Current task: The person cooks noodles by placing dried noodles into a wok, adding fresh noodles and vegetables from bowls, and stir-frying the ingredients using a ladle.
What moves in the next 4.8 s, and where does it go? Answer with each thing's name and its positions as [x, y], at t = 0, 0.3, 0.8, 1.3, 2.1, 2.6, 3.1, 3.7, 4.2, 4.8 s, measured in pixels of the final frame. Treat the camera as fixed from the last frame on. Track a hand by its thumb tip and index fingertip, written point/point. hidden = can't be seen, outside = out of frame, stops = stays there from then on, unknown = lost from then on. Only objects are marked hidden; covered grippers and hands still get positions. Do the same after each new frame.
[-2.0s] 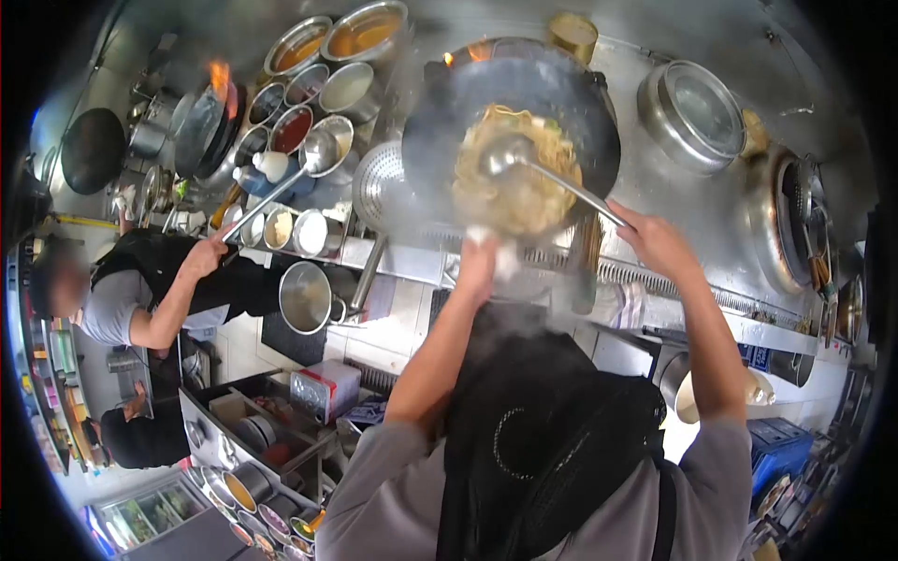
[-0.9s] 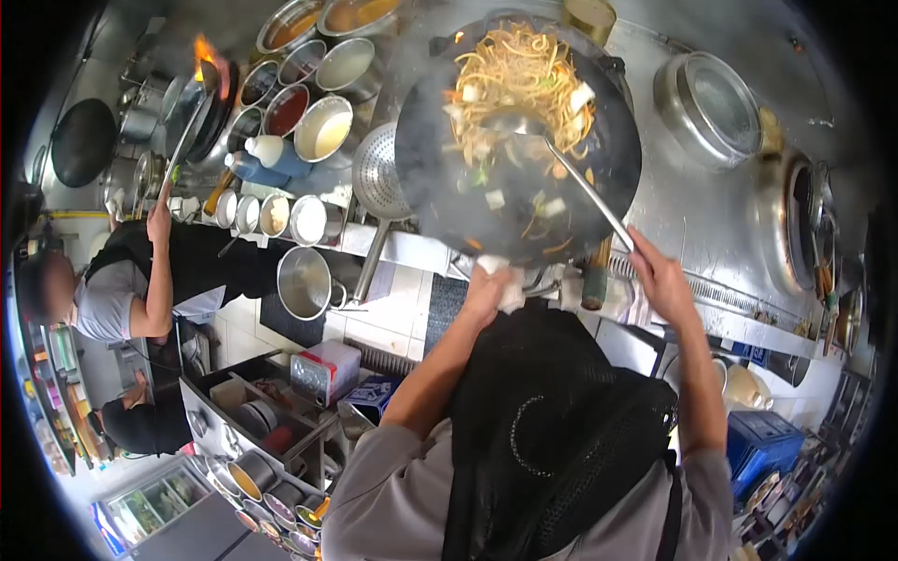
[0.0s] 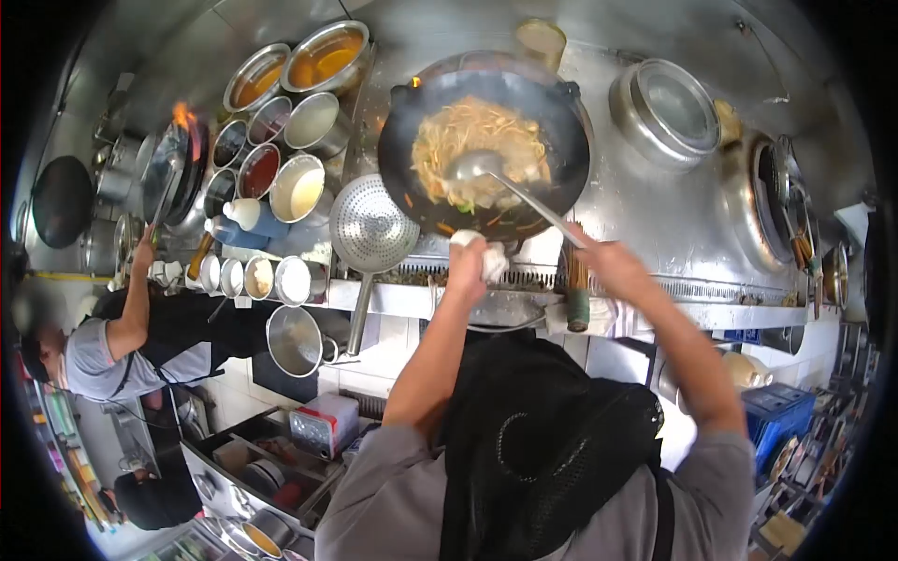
black wok with noodles: [484, 156] [483, 161] [491, 192] [492, 177] [492, 195] [492, 171] [490, 183] [495, 194] [494, 188] [488, 141]
long steel ladle: [516, 189] [506, 208] [569, 210] [518, 214] [571, 208] [517, 214] [556, 202] [542, 226] [553, 201] [556, 221]
white cloth: [484, 254] [486, 263] [482, 316] [489, 286] [486, 315] [489, 277] [500, 288] [491, 270] [497, 312] [492, 236]
left hand: [484, 235]/[486, 231] [487, 250]/[488, 242] [487, 283]/[485, 267] [485, 268]/[486, 261] [489, 287]/[489, 274] [485, 273]/[488, 267] [495, 260]/[499, 255] [491, 256]/[496, 253] [494, 289]/[493, 278] [491, 220]/[492, 215]
right hand: [584, 252]/[575, 219] [589, 267]/[576, 237] [634, 266]/[624, 231] [597, 265]/[582, 234] [632, 254]/[616, 225] [599, 265]/[584, 237] [642, 272]/[631, 245] [637, 271]/[619, 242] [624, 265]/[616, 237] [607, 298]/[609, 268]

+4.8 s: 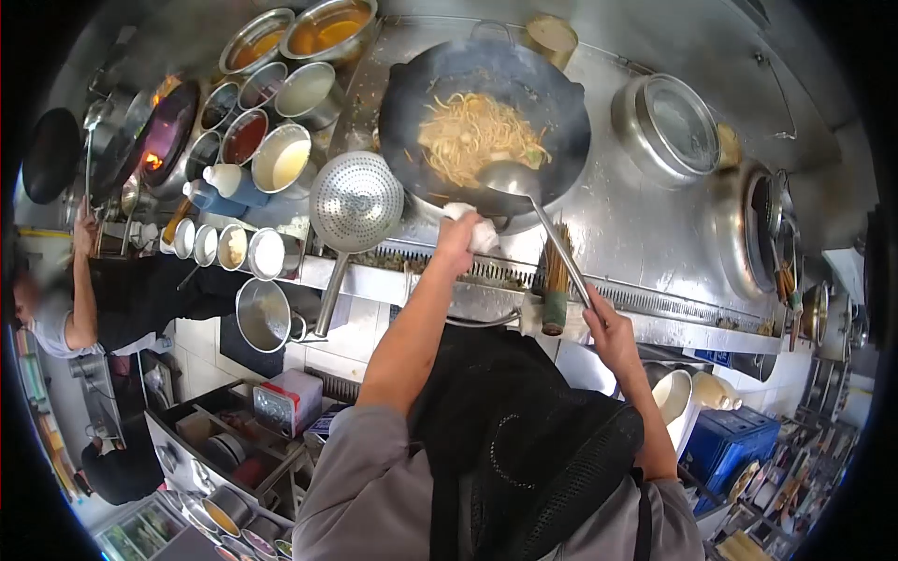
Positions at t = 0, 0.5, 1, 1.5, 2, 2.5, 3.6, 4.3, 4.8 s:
black wok with noodles: [484, 130] [479, 159] [480, 169] [482, 175] [483, 160] [477, 182] [482, 160] [473, 191] [483, 184]
long steel ladle: [544, 222] [522, 192] [522, 210] [543, 200] [515, 210] [548, 200] [508, 193] [539, 271] [536, 227]
white cloth: [476, 229] [469, 262] [464, 290] [463, 285] [467, 280] [460, 289] [462, 264] [466, 290] [468, 286]
left hand: [477, 212]/[478, 206] [470, 246]/[471, 238] [464, 267]/[464, 255] [460, 268]/[464, 260] [469, 269]/[468, 261] [461, 277]/[462, 268] [458, 258]/[460, 259] [462, 277]/[466, 269] [468, 270]/[474, 268]
right hand: [587, 305]/[592, 276] [593, 257]/[584, 225] [593, 267]/[583, 237] [601, 262]/[592, 228] [585, 270]/[574, 238] [612, 269]/[599, 238] [576, 258]/[570, 225] [632, 334]/[620, 310] [609, 302]/[601, 271]

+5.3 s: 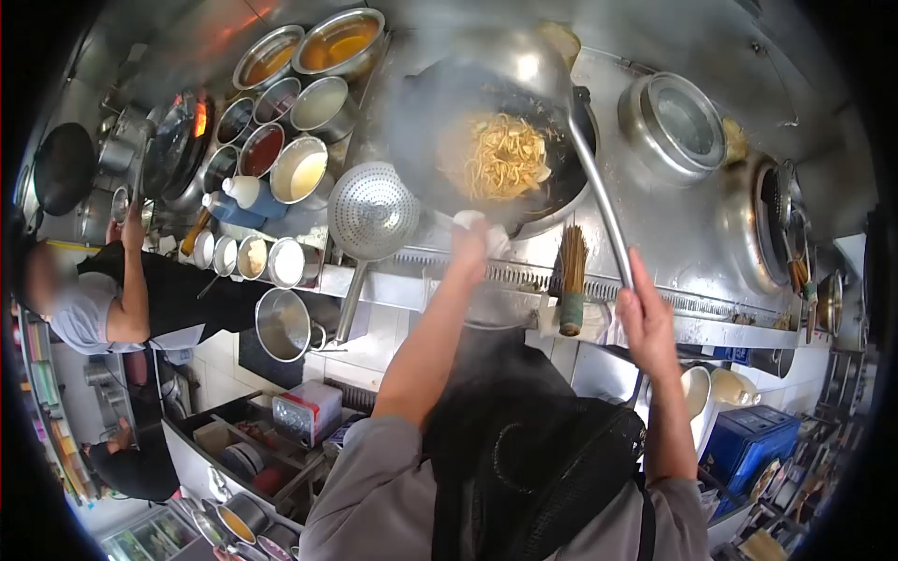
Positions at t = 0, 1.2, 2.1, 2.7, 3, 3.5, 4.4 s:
black wok with noodles: [491, 144] [497, 165] [498, 159] [503, 173] [503, 177] [501, 174] [496, 136]
long steel ladle: [579, 147] [522, 200] [535, 182] [559, 243] [557, 247] [547, 210] [574, 183]
white cloth: [485, 234] [486, 277] [477, 260] [488, 263] [488, 284] [486, 273] [465, 254]
left hand: [483, 215]/[485, 213] [483, 264]/[483, 255] [475, 264]/[475, 252] [488, 254]/[493, 250] [489, 278]/[488, 265] [487, 264]/[488, 257] [446, 229]/[457, 229]
right hand: [621, 294]/[630, 255] [594, 259]/[583, 230] [599, 249]/[592, 218] [634, 296]/[624, 268] [640, 296]/[625, 272] [623, 273]/[611, 248] [596, 263]/[601, 240]

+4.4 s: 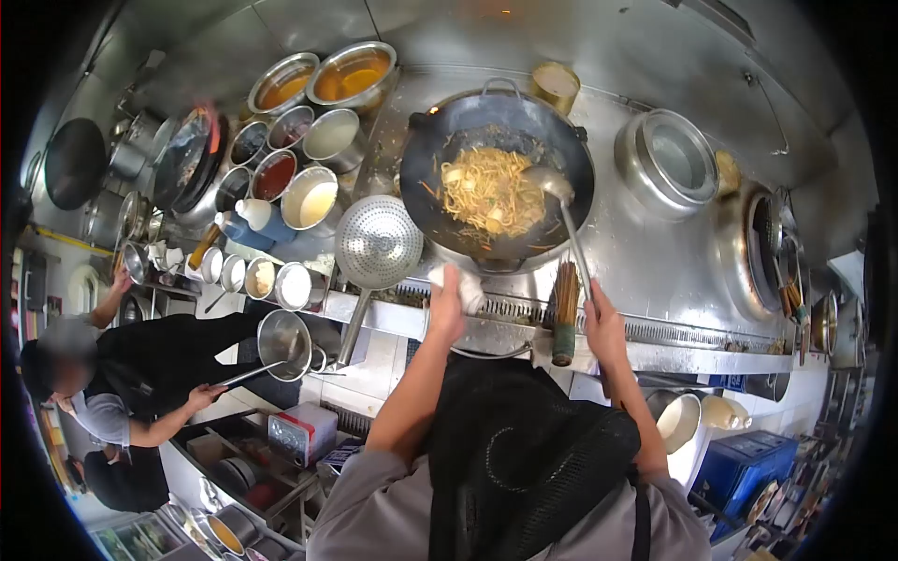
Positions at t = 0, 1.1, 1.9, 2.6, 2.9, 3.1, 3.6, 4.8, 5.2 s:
black wok with noodles: [497, 177] [488, 176] [489, 172] [498, 206] [500, 231] [497, 224] [496, 243] [493, 176] [493, 198]
long steel ladle: [568, 222] [562, 216] [514, 205] [554, 295] [554, 290] [543, 256] [541, 294] [511, 201] [504, 237]
white cloth: [464, 288] [500, 269] [492, 267] [495, 307] [492, 358] [487, 336] [480, 366] [485, 273] [478, 293]
left hand: [448, 263]/[457, 263] [493, 250]/[502, 251] [490, 247]/[491, 251] [490, 292]/[494, 285] [493, 329]/[489, 310] [487, 321]/[488, 308] [482, 338]/[483, 324] [486, 262]/[490, 256] [479, 291]/[482, 284]
right hand: [587, 297]/[593, 276] [613, 280]/[610, 257] [547, 231]/[545, 208] [632, 343]/[623, 323] [622, 333]/[612, 308] [609, 313]/[599, 291] [615, 326]/[604, 304] [553, 271]/[552, 247] [560, 297]/[554, 268]

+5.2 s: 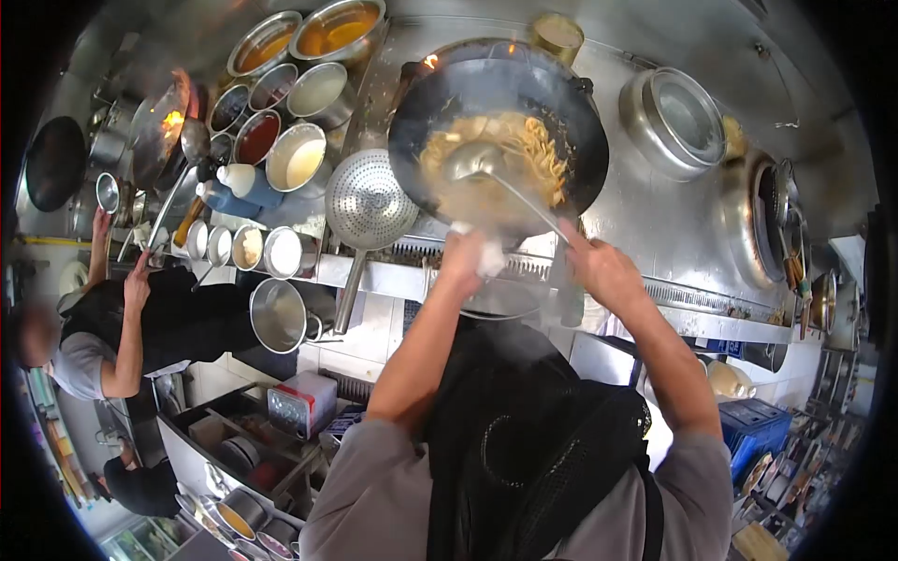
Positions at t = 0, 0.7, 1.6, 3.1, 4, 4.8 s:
black wok with noodles: [498, 147] [499, 164] [498, 153] [490, 185] [499, 189] [509, 175]
long steel ladle: [512, 189] [538, 212] [524, 192] [556, 202] [561, 247] [565, 227]
white cloth: [483, 250] [482, 299] [489, 263] [477, 308] [491, 319] [492, 255]
left hand: [484, 248]/[487, 239] [487, 267]/[488, 258] [485, 261]/[488, 252] [483, 275]/[485, 266] [491, 286]/[495, 276] [498, 250]/[503, 247]
right hand: [573, 254]/[567, 223] [601, 255]/[591, 223] [589, 243]/[580, 215] [610, 251]/[600, 221] [632, 288]/[618, 265] [637, 276]/[623, 250]

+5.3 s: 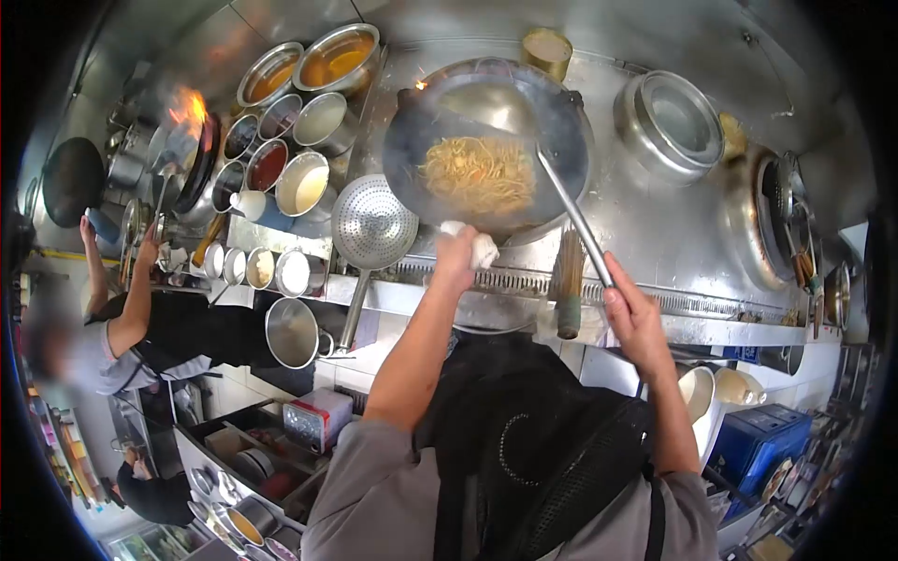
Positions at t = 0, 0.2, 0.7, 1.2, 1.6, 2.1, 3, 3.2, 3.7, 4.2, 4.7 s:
black wok with noodles: [487, 153] [488, 143] [472, 186] [487, 171] [482, 192] [483, 179] [486, 185] [484, 196] [484, 191] [484, 149] [485, 142]
long steel ladle: [553, 175] [561, 225] [535, 212] [503, 217] [531, 234] [515, 209] [541, 254] [543, 248] [536, 237] [564, 117] [563, 179]
white cloth: [476, 244] [481, 242] [468, 297] [480, 276] [476, 315] [471, 272] [483, 271] [482, 328] [479, 267] [480, 241] [483, 238]
left hand: [474, 226]/[477, 223] [479, 227]/[479, 221] [466, 264]/[465, 249] [476, 288]/[476, 274] [477, 288]/[474, 273] [473, 276]/[471, 257] [479, 262]/[483, 257] [482, 296]/[480, 281] [477, 261]/[485, 260] [478, 225]/[477, 220] [478, 221]/[468, 217]
right hand: [608, 291]/[610, 255] [599, 302]/[602, 274] [597, 259]/[587, 225] [577, 270]/[566, 238] [597, 274]/[587, 243] [585, 265]/[574, 235] [619, 302]/[607, 276] [616, 293]/[606, 267] [613, 282]/[600, 260] [626, 259]/[626, 220] [578, 239]/[584, 219]

